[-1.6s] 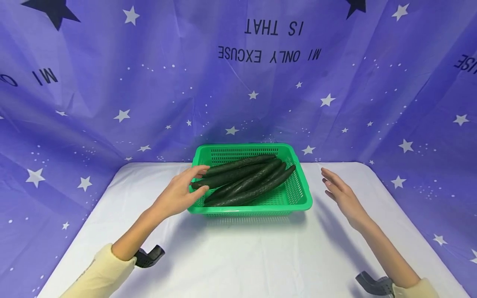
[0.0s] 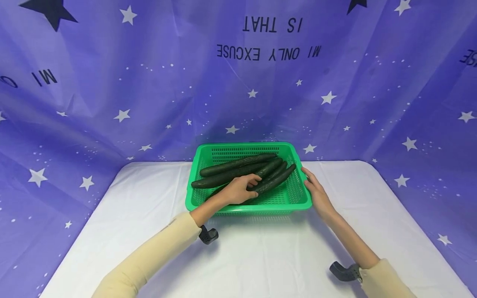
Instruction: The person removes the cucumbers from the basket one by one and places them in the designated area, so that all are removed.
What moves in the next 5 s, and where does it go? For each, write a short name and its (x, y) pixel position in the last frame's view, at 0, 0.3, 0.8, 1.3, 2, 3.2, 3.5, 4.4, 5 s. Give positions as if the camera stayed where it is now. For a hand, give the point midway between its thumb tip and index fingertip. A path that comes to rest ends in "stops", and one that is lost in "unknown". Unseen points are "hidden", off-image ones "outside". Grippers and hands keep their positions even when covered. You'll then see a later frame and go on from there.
long dark green cucumber: (258, 191) (257, 190) (257, 190) (251, 179) (234, 154) (169, 172) (163, 184) (165, 204) (166, 207)
left hand: (259, 188) (261, 189) (261, 190) (257, 178) (240, 148) (172, 158) (165, 168) (169, 187) (169, 189)

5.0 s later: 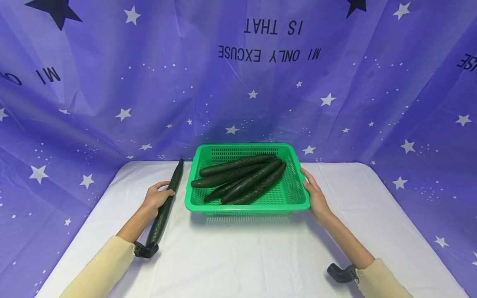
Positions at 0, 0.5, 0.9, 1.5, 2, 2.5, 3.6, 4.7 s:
dark green cucumber: (237, 164) (237, 164) (237, 164) (237, 164) (237, 164) (239, 162) (232, 150) (178, 166)
left hand: (169, 188) (170, 188) (164, 173) (208, 155) (236, 155) (239, 159) (235, 148) (179, 160)

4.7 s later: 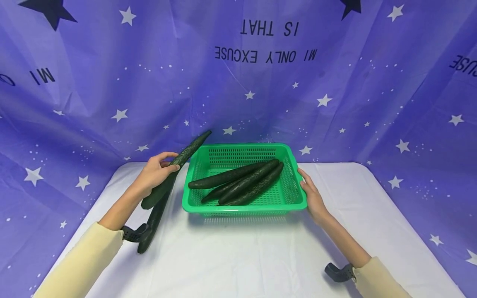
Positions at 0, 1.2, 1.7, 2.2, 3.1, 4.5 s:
dark green cucumber: (175, 167) (148, 196) (150, 200) (151, 200) (156, 197) (156, 197)
left hand: (176, 161) (147, 189) (150, 192) (151, 194) (165, 170) (242, 166)

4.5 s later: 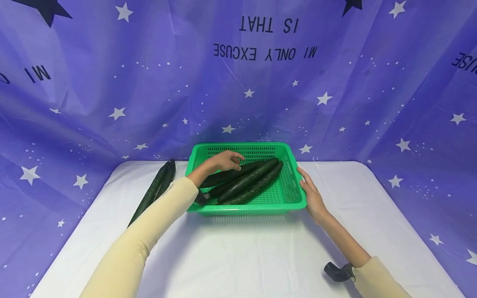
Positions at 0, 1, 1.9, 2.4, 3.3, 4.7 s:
long dark green cucumber: (227, 175) (228, 174) (211, 155) (184, 163) (136, 185) (135, 202)
left hand: (241, 165) (242, 169) (227, 140) (197, 143) (143, 165) (142, 184)

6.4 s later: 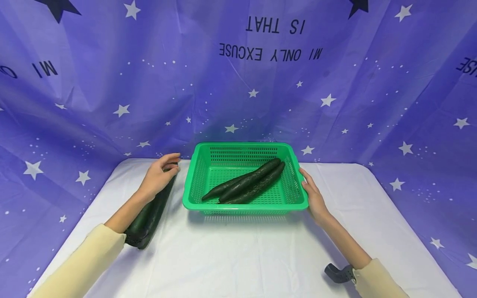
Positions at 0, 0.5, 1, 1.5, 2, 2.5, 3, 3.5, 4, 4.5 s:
short thick green cucumber: (250, 180) (250, 180) (250, 180) (251, 178) (251, 179) (250, 175) (242, 159) (209, 152) (160, 166) (131, 179)
left hand: (177, 161) (223, 168) (245, 173) (251, 175) (252, 178) (252, 174) (244, 158) (209, 149) (161, 160) (132, 173)

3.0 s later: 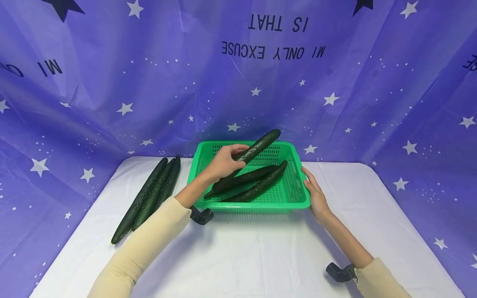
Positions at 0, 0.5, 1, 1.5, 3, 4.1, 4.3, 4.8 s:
short thick green cucumber: (244, 158) (212, 150) (163, 164) (134, 177) (133, 193) stops
left hand: (246, 156) (211, 148) (164, 158) (135, 171) (134, 187) (143, 165) (160, 161) (211, 168)

